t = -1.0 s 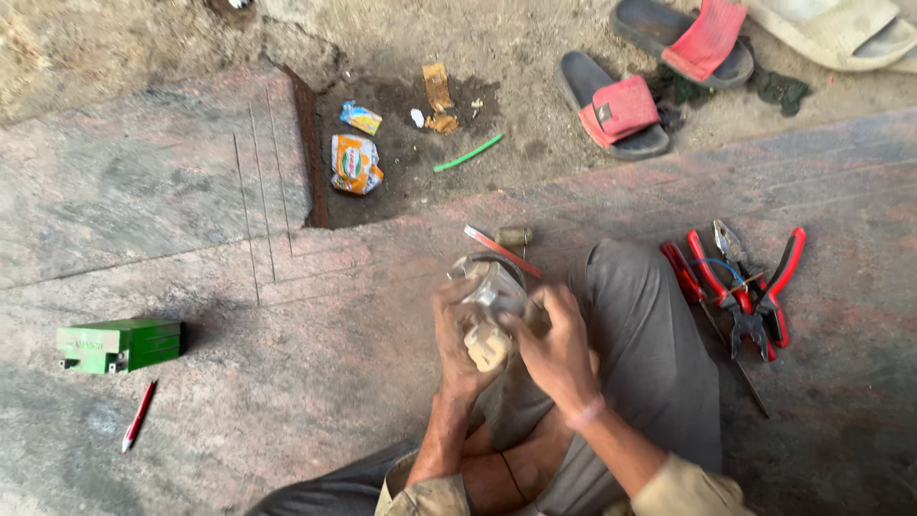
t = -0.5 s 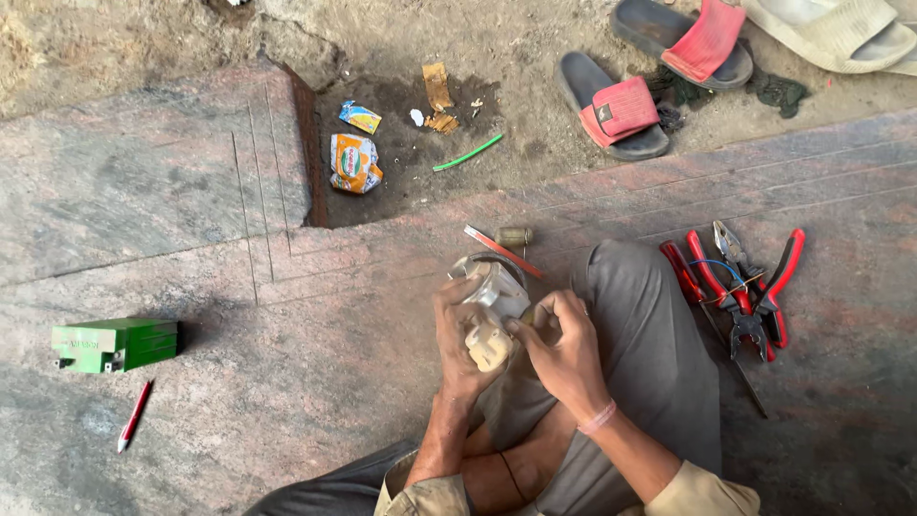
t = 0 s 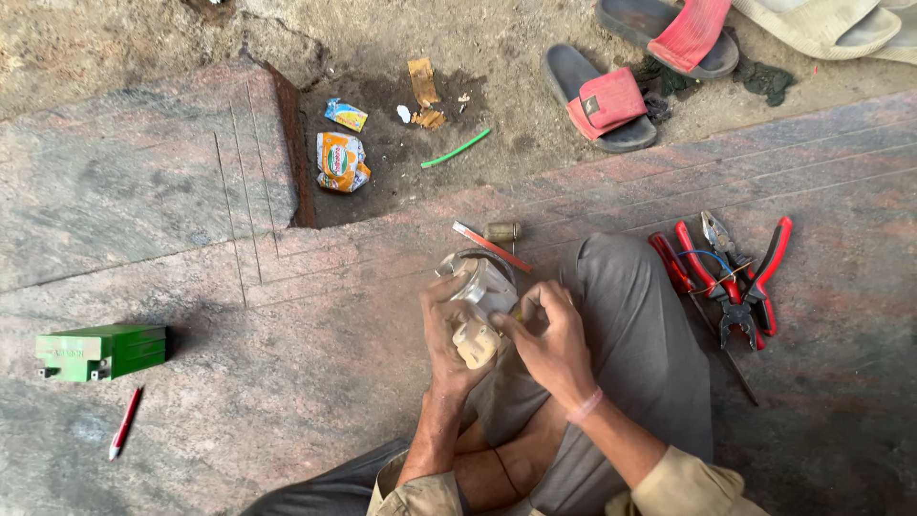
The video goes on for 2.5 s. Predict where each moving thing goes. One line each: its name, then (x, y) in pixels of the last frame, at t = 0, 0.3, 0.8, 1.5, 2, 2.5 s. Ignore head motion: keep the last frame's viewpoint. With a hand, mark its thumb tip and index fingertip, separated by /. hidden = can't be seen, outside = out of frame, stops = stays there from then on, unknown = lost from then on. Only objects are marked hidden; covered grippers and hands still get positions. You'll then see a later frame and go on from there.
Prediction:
left hand: (506, 332)/(469, 304) (502, 322)/(469, 300) (510, 321)/(469, 294) (508, 322)/(472, 297) (508, 316)/(472, 297) (507, 315)/(470, 282)
right hand: (492, 317)/(525, 315) (489, 304)/(516, 299) (499, 301)/(522, 290) (490, 292)/(514, 277) stops

